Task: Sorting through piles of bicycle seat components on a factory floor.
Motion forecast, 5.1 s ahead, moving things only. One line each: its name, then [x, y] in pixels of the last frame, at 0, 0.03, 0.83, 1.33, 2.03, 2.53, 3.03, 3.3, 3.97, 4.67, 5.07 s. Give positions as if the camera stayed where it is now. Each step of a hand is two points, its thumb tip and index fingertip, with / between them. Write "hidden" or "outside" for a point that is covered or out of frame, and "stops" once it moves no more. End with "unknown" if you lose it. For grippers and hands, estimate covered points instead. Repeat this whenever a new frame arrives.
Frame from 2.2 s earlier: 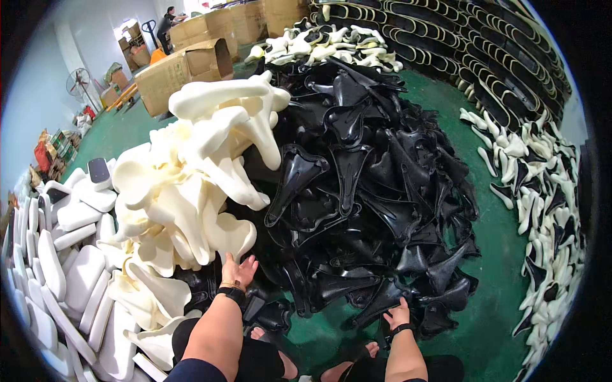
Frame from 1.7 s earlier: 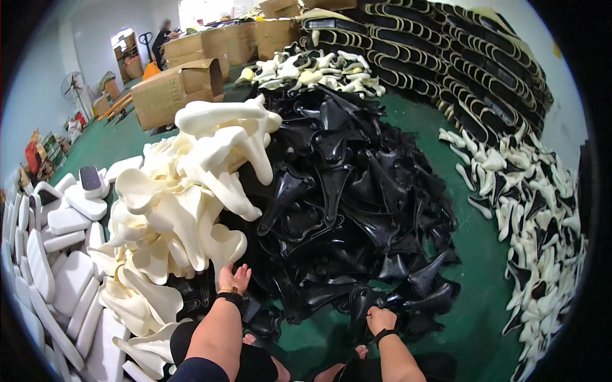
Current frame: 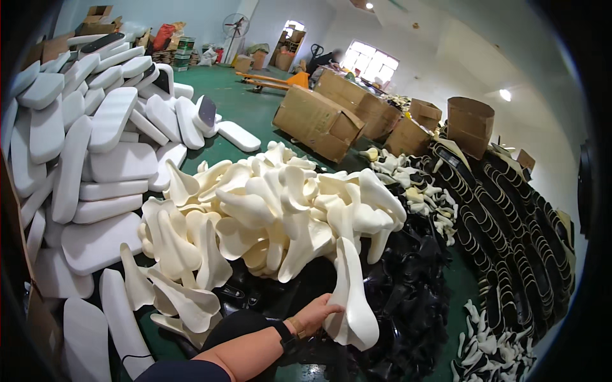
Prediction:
cream foam saddle pad: [351, 301] [352, 302] [344, 325] [337, 329] [334, 328] [354, 326] [356, 330] [341, 332] [345, 340] outside hidden
black plastic saddle shell: hidden hidden [382, 372] [368, 331] [360, 325] [357, 333] [356, 333] [342, 334] [346, 341] outside hidden
left hand: [344, 305]/[346, 299] [345, 305]/[346, 301] [337, 308]/[345, 315] [336, 304]/[344, 308] [337, 309]/[344, 316] [333, 307]/[347, 320] [333, 314]/[341, 321] [331, 314]/[339, 319] [343, 301]/[340, 294] [341, 322]/[341, 315] [353, 311]/[356, 309]
right hand: outside outside outside/[378, 378] [354, 363]/[359, 351] [346, 353]/[351, 341] [337, 348]/[345, 337] [334, 347]/[342, 336] [364, 353]/[367, 345] [340, 368]/[336, 370] unknown

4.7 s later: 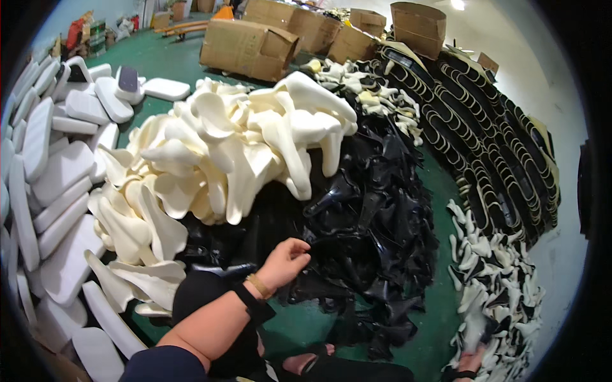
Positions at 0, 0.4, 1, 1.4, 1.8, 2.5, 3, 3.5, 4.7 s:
cream foam saddle pad: [155, 281] [155, 281] [155, 281] [176, 271] [121, 256] [309, 282] [292, 276] [290, 282] [296, 284]
black plastic saddle shell: hidden hidden hidden hidden hidden [388, 310] [314, 289] [313, 291] [306, 289]
left hand: [303, 253]/[303, 245] [294, 239]/[299, 235] [162, 290]/[147, 289] [165, 289]/[169, 288] [133, 238]/[159, 231] [307, 245]/[320, 256] [302, 246]/[315, 252] [300, 250]/[316, 256] [307, 271]/[311, 262]
right hand: [510, 341]/[503, 340] [463, 321]/[461, 319] [330, 304]/[334, 297] [342, 305]/[342, 304] [338, 330]/[343, 329] [398, 309]/[400, 299] [338, 297]/[342, 286] [336, 295]/[338, 286] [327, 292]/[339, 278]

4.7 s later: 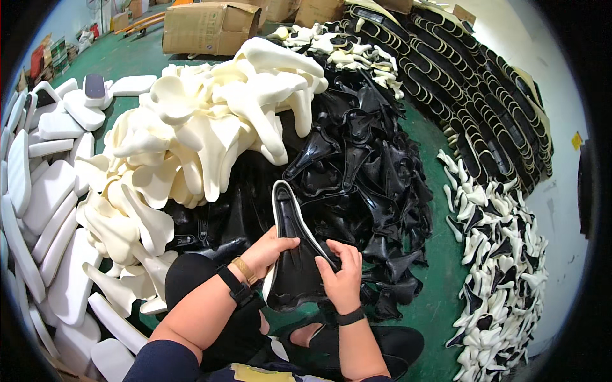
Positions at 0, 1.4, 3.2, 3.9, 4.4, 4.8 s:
left hand: [297, 240]/[300, 230] [298, 234]/[300, 229] [171, 289]/[161, 282] [149, 293]/[144, 297] [162, 312]/[173, 324] [173, 308]/[177, 322]
right hand: [321, 260]/[331, 245] [308, 283]/[312, 268] [292, 276]/[289, 272] [266, 302]/[258, 294] [294, 304]/[291, 304] [287, 159]/[281, 164]

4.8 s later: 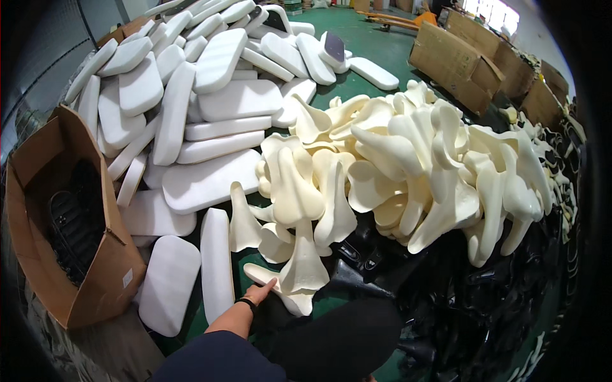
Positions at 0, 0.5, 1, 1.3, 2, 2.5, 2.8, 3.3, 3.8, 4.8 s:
oblong white cushion with black base: [217, 265] [204, 262] [190, 276] [180, 261] [155, 226] [166, 226] [171, 222] stops
cream foam saddle pad: [243, 223] [243, 223] [243, 223] [243, 223] [243, 223] [243, 223] [243, 223] [243, 223] [236, 224] [502, 356]
left hand: [275, 280]/[262, 287] [228, 284]/[202, 253] [198, 291]/[180, 284] [172, 271]/[160, 266] [155, 252]/[147, 250] [189, 256]/[175, 230] [209, 259]/[204, 238] [241, 249]/[242, 243] [237, 235]/[228, 231] outside/[469, 370]
right hand: [469, 253]/[461, 252] [362, 376]/[362, 369] [366, 377]/[369, 374] [366, 377]/[368, 373] [375, 372]/[376, 369] outside/[367, 381] [367, 381]/[371, 378] outside outside/[365, 381] outside/[485, 370]

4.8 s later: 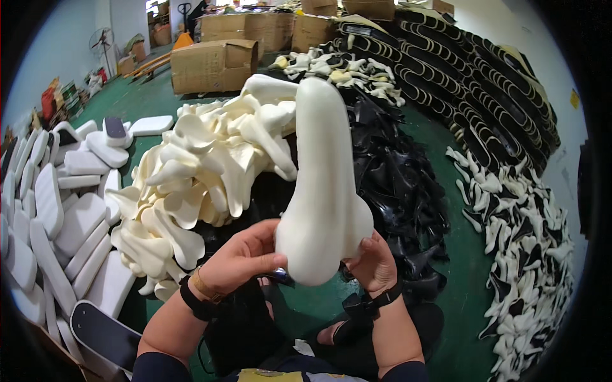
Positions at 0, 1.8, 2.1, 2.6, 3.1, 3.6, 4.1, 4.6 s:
cream foam saddle pad: [322, 196] [289, 218] [309, 224] [295, 230] [301, 219] [314, 218] [307, 226] [307, 226]
black plastic saddle shell: hidden [370, 241] [343, 223] [311, 213] [313, 218] [317, 224] [310, 228] [310, 229]
left hand: [287, 262]/[298, 227] [266, 196]/[278, 194] [288, 200]/[302, 200] [282, 204]/[297, 206] [286, 204]/[298, 208] [299, 211]/[295, 204] stops
right hand: [363, 242]/[349, 214] [371, 260]/[367, 258] [347, 260]/[347, 253] [319, 251]/[319, 240] [307, 254]/[308, 238] [298, 254]/[301, 238] [320, 247]/[319, 233] [320, 252]/[315, 247]

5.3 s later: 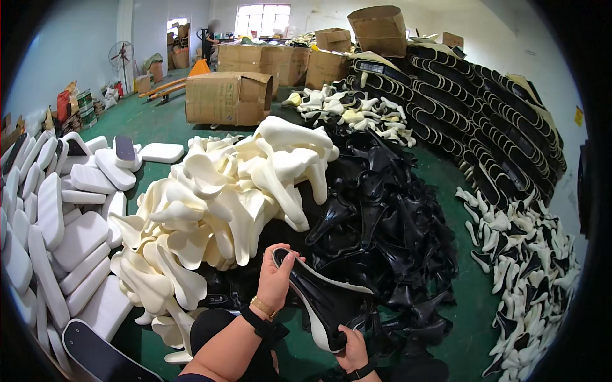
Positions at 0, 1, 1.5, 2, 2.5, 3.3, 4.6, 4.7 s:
cream foam saddle pad: [178, 357] [178, 357] [178, 357] [178, 357] [183, 349] [332, 320] [307, 308] [306, 308]
black plastic saddle shell: hidden hidden hidden hidden hidden [299, 235] [335, 292] [335, 293]
left hand: [292, 255]/[288, 246] [216, 234]/[227, 231] [175, 349]/[165, 355] [197, 361]/[200, 373] [205, 354]/[194, 346] [306, 292]/[313, 268] [298, 274]/[313, 272] [298, 275]/[314, 273]
right hand: [342, 328]/[338, 328] [513, 297]/[509, 292] [394, 299]/[389, 299] [397, 316]/[393, 315] [388, 321]/[383, 319] [376, 303]/[360, 289] [335, 333]/[336, 320] [334, 333]/[335, 320]

